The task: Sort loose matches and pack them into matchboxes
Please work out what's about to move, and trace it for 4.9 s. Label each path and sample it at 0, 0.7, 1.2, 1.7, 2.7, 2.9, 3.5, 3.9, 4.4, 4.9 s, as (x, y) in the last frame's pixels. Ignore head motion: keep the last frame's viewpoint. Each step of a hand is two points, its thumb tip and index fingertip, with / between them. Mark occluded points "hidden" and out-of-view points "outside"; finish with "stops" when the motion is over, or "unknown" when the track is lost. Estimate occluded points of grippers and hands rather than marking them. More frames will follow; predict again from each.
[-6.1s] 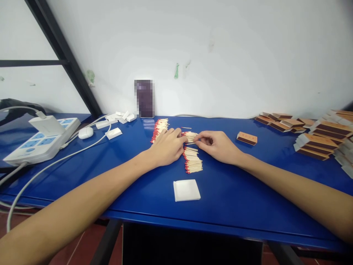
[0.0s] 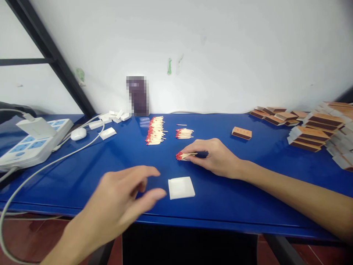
white matchbox tray: (181, 188) (181, 186) (180, 187) (181, 185) (180, 185) (180, 185) (178, 184) (179, 186) (176, 179) (179, 185)
bunch of red-tipped matches: (186, 155) (182, 183) (180, 186) (182, 185) (179, 182) (179, 183) (177, 184) (179, 188) (177, 181) (180, 186)
single red-tipped match: hidden hidden (177, 168) (177, 168) (184, 168) (182, 168) (185, 165) (186, 165) (186, 165) hidden
left hand: (152, 199)/(149, 180) (181, 195)/(170, 185) (182, 196)/(170, 185) (180, 196)/(173, 178) (177, 197)/(193, 187) (178, 198)/(192, 191) (176, 197)/(190, 191) (176, 196)/(185, 177) (172, 188)/(179, 179) (174, 193)/(182, 191)
right hand: (185, 157)/(179, 158) (183, 185)/(174, 186) (185, 189)/(173, 188) (189, 180)/(180, 178) (184, 172)/(187, 171) (187, 168)/(187, 172) (192, 164)/(191, 168) (191, 165)/(190, 167) (193, 164)/(191, 168) (190, 161)/(183, 151)

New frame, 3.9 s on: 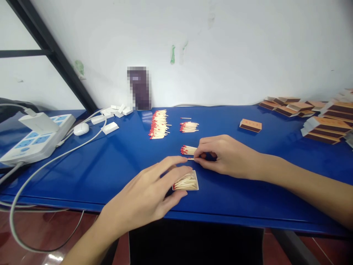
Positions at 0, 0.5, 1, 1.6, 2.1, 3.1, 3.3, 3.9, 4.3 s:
white matchbox tray: (185, 180) (182, 174) (185, 179) (185, 179) (183, 175) (183, 179) stops
bunch of red-tipped matches: (185, 183) (183, 175) (186, 180) (185, 179) (183, 176) hidden hidden hidden hidden
bunch of red-tipped matches: (188, 150) (188, 150) (190, 152) (189, 153) (190, 152) (181, 179) (181, 179) (184, 178) (184, 178)
left hand: (182, 190)/(191, 171) (178, 182)/(184, 173) (180, 188)/(188, 186) (178, 187)/(188, 186) (180, 184)/(188, 164) (185, 189)/(178, 177) (184, 188)/(179, 178) (185, 189)/(184, 177) (185, 188)/(180, 179)
right hand: (197, 159)/(196, 162) (199, 158)/(197, 162) (196, 155)/(188, 145) (193, 154)/(186, 156) (196, 153)/(189, 153) (189, 184)/(179, 183) (191, 182)/(180, 181) (192, 172)/(190, 169) (192, 182)/(187, 179)

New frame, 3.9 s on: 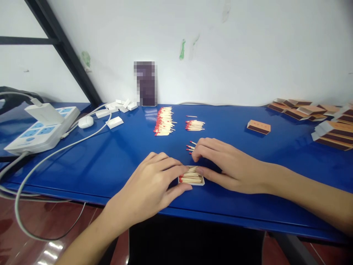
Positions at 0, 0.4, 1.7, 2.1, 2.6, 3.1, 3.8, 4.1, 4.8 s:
small bunch of red-tipped matches: (191, 146) (191, 146) (191, 146) (195, 149) (201, 153) (201, 152) (191, 172) stops
left hand: (191, 186)/(189, 174) (191, 186)/(185, 177) (190, 186)/(186, 175) (189, 185)/(189, 170) (189, 185)/(189, 165) (190, 185)/(190, 164) (189, 184)/(186, 173) (191, 185)/(189, 176) (192, 186)/(188, 178)
right hand: (198, 170)/(196, 167) (198, 180)/(193, 177) (200, 156)/(196, 144) (198, 151)/(194, 152) (201, 153)/(204, 157) (205, 153)/(203, 157) (200, 175)/(192, 178) (200, 176)/(188, 176) (197, 176)/(197, 181)

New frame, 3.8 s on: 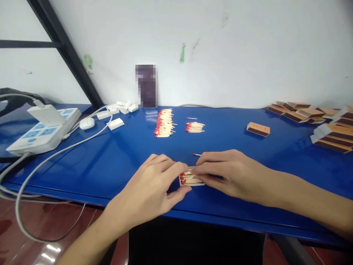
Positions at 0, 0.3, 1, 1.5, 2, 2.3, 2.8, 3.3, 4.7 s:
single red-tipped match: (197, 155) (197, 155) (197, 155) (197, 155) (197, 155) (200, 155) (192, 171) hidden hidden
left hand: (189, 186)/(186, 175) (191, 187)/(189, 178) (192, 187)/(188, 179) (190, 189)/(190, 179) (189, 189)/(188, 175) (188, 184)/(191, 168) (189, 183)/(192, 162) (184, 187)/(188, 173) (187, 185)/(193, 179)
right hand: (199, 177)/(192, 179) (200, 177)/(188, 178) (197, 178)/(197, 183) (196, 177)/(192, 182) (206, 155)/(204, 155) (207, 157)/(209, 158) (200, 173)/(205, 176) (202, 188)/(189, 182) (198, 171)/(197, 167)

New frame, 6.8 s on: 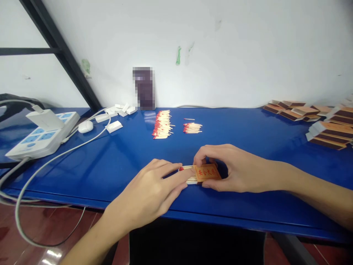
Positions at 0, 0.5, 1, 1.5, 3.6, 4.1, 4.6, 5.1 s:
orange matchbox sleeve: (207, 173) (205, 174) (196, 180) (198, 195) hidden hidden hidden hidden
white matchbox tray: (114, 127) (114, 127) (114, 127) (114, 127) hidden (114, 125) (121, 126) (187, 177)
orange matchbox sleeve: hidden hidden hidden hidden (270, 105) (268, 106) (259, 107) (267, 101)
left hand: (182, 184)/(193, 176) (187, 186)/(192, 175) (192, 197)/(190, 162) (193, 224)/(188, 177) (130, 115)/(127, 117) (117, 128)/(113, 129) (122, 134)/(120, 135) (180, 184)/(185, 182)
right hand: (204, 184)/(200, 172) (201, 185)/(199, 174) (194, 195)/(192, 184) (198, 216)/(189, 206) (273, 108)/(277, 108) (262, 108)/(261, 104) (256, 118)/(252, 117) (196, 135)/(188, 116)

